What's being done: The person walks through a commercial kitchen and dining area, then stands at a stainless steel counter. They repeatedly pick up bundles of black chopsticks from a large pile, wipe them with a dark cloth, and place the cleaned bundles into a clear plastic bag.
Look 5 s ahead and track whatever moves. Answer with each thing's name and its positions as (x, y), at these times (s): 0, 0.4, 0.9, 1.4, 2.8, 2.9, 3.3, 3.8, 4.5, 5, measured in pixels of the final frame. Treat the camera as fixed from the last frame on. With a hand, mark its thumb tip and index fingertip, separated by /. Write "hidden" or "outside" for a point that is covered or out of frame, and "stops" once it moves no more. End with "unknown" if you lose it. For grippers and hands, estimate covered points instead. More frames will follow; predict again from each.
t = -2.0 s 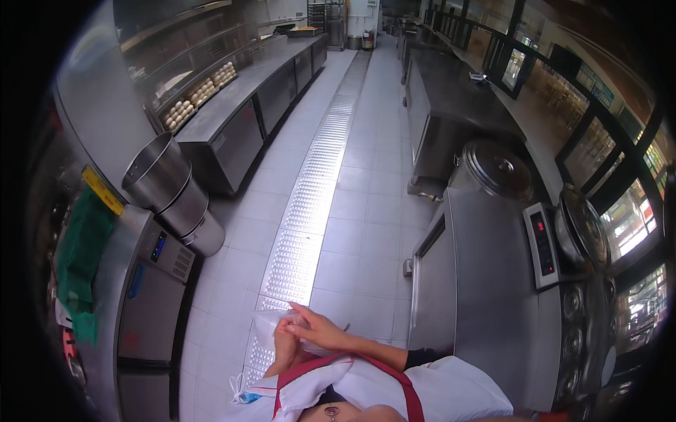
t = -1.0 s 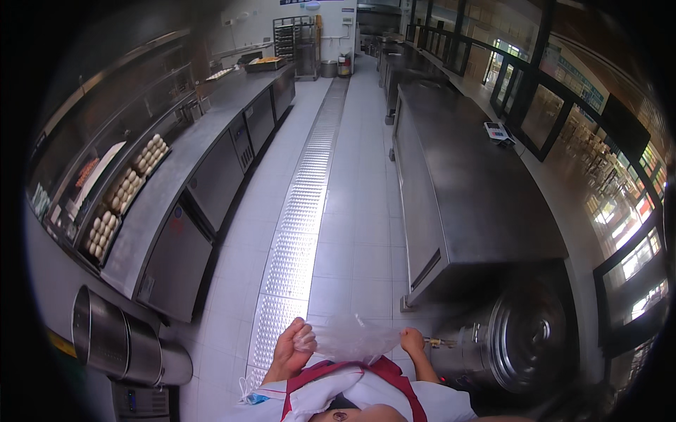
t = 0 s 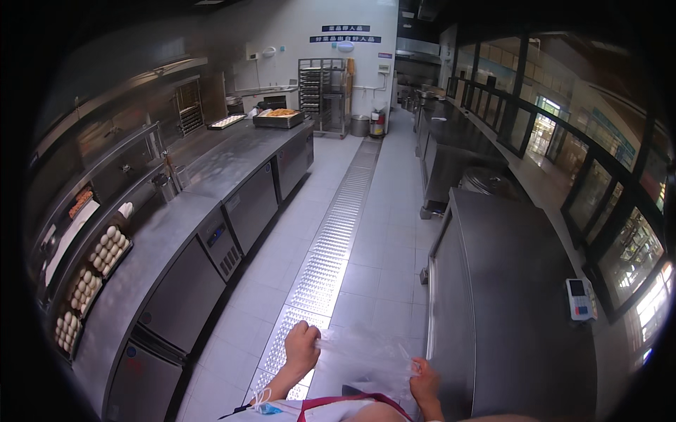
clear plastic bag: (364, 359) (369, 266) (376, 186) (391, 151) (366, 154) (365, 151) (363, 138) (379, 128) (381, 118) (396, 106)
white slotted rice paddle: (438, 119) (438, 119) (438, 119) (438, 119) (438, 119) (436, 122) (433, 120) (424, 108) (418, 98) (407, 91)
left hand: (312, 346)/(315, 340) (337, 273)/(333, 274) (338, 186)/(338, 182) (370, 152)/(370, 152) (365, 153)/(362, 155) (367, 153)/(364, 154) (369, 140)/(367, 141) (377, 129)/(374, 130) (388, 119)/(386, 121) (395, 105)/(395, 106)
right hand: (412, 370)/(413, 363) (404, 258)/(407, 259) (417, 192)/(418, 192) (413, 154)/(413, 153) (431, 127)/(435, 128) (432, 127)/(437, 128) (432, 127)/(437, 126) (422, 113)/(422, 114) (416, 103)/(416, 104) (406, 96)/(407, 97)

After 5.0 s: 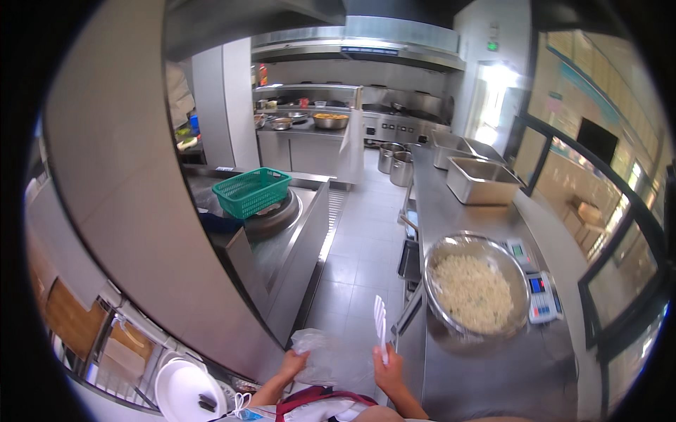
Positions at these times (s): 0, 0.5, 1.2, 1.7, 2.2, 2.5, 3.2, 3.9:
clear plastic bag: (313, 354) (340, 262) (343, 185) (350, 157) (370, 137) (375, 137) (413, 126) (445, 134)
white slotted rice paddle: (381, 327) (371, 193) (386, 165) (398, 141) (418, 124) (424, 119) (449, 129) (478, 135)
left hand: (308, 352)/(307, 357) (333, 259)/(332, 260) (345, 185)/(344, 185) (353, 154)/(352, 155) (370, 138)/(370, 138) (374, 136)/(374, 136) (416, 128)/(416, 128) (447, 136)/(447, 136)
right hand: (375, 352)/(378, 352) (360, 213)/(359, 219) (383, 173)/(383, 176) (397, 151)/(398, 153) (413, 131)/(413, 133) (419, 125)/(418, 127) (442, 135)/(441, 135) (472, 140)/(471, 140)

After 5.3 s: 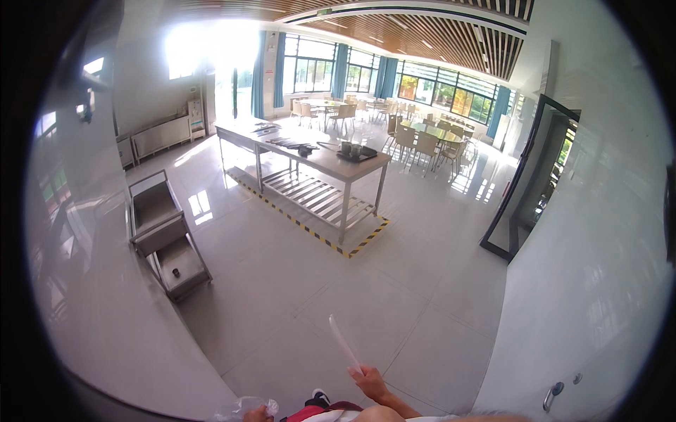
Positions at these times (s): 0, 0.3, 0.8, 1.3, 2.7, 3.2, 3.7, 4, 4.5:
clear plastic bag: (243, 408) (247, 318) hidden hidden (243, 139) (262, 132) (259, 131) (249, 130) (226, 130)
white slotted rice paddle: (343, 342) (332, 251) (323, 172) (278, 142) (254, 134) (274, 130) (265, 127) (253, 126) (228, 127)
dark gray cloth: (304, 151) (304, 151) (304, 151) (304, 151) (304, 151) (305, 159) (276, 119) (258, 117) (234, 118)
left hand: (269, 411)/(265, 404) (277, 315)/(276, 310) (247, 323)/(243, 325) (236, 284)/(232, 287) (244, 138)/(243, 142) (261, 131)/(259, 135) (256, 129)/(255, 133) (246, 129)/(245, 133) (224, 129)/(224, 132)
right hand: (349, 370)/(353, 376) (340, 275)/(351, 281) (325, 183)/(324, 192) (286, 146)/(283, 154) (277, 144)/(277, 145) (305, 156)/(309, 158) (281, 118)/(276, 118) (257, 117)/(255, 118) (231, 120)/(230, 120)

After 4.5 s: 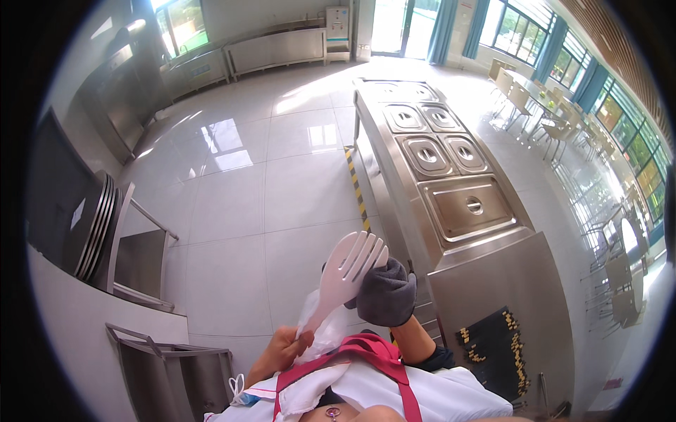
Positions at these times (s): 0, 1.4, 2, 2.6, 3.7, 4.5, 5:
clear plastic bag: (323, 325) (241, 115) (237, 83) hidden (184, 73) (160, 87) (150, 94)
white slotted rice paddle: (344, 276) (249, 75) (245, 57) (214, 49) (175, 61) (159, 67) (151, 83)
dark gray cloth: (384, 292) (271, 78) (256, 57) (218, 61) (181, 68) (166, 73) (158, 88)
left hand: (309, 335)/(307, 350) (243, 111)/(245, 121) (245, 79)/(242, 86) (216, 67)/(218, 70) (180, 72)/(183, 72) (165, 76)/(166, 78) (147, 94)/(148, 95)
right hand: (368, 266)/(359, 266) (259, 86)/(261, 80) (252, 57)/(251, 56) (213, 63)/(214, 63) (180, 69)/(180, 68) (164, 75)/(164, 74) (157, 90)/(157, 89)

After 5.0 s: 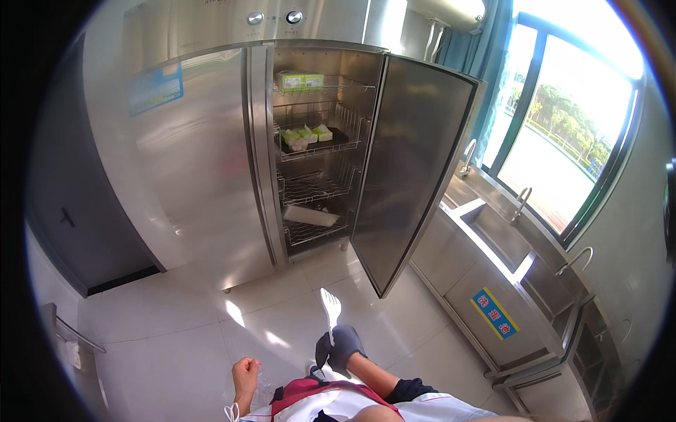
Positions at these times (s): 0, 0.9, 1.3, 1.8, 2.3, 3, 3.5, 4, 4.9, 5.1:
white slotted rice paddle: (331, 311) (325, 201) (319, 194) (318, 191) hidden hidden hidden hidden hidden hidden
dark gray cloth: (340, 348) (325, 225) (323, 223) (314, 265) (249, 335) outside hidden hidden hidden hidden
left hand: (257, 361)/(259, 366) (254, 302)/(251, 306) (259, 298)/(255, 302) (264, 327)/(257, 328) (297, 416)/(287, 420) outside outside unknown
right hand: (331, 346)/(334, 340) (319, 221)/(322, 221) (313, 220)/(317, 221) (303, 263)/(306, 266) (242, 284)/(242, 290) outside unknown

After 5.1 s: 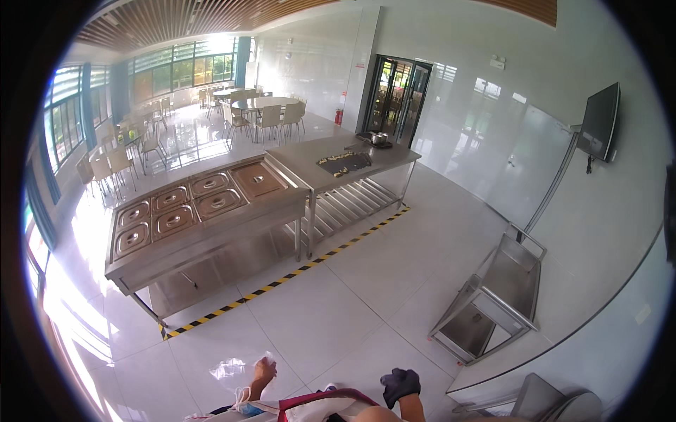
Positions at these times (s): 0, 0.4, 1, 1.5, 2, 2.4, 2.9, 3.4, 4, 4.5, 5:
clear plastic bag: (237, 373) (267, 314) (309, 175) (284, 182) (283, 176) (283, 174) (300, 151) stops
dark gray cloth: (400, 386) (382, 283) (397, 236) (397, 180) (389, 163) (386, 154) (376, 157) (379, 160) (379, 156) (376, 124) (377, 116)
bundle of black gold-tipped chopsticks: hidden (363, 156) (363, 156) (363, 156) (363, 156) (363, 156) (363, 156) (363, 156) (370, 150) (376, 131) (377, 126)
left hand: (275, 364)/(272, 364) (256, 278)/(260, 277) (303, 148)/(306, 149) (283, 182)/(280, 186) (284, 179)/(282, 183) (284, 173)/(278, 182) (335, 154)/(332, 150) (368, 163)/(360, 160) (372, 155)/(373, 157) (376, 135)/(380, 137) (376, 130)/(380, 132)
right hand: (402, 369)/(400, 372) (381, 272)/(379, 274) (390, 240)/(390, 236) (398, 175)/(399, 177) (388, 159)/(388, 159) (384, 152)/(386, 153) (373, 155)/(375, 155) (374, 160)/(376, 159) (374, 155)/(374, 158) (374, 122)/(373, 124) (378, 111)/(375, 115)

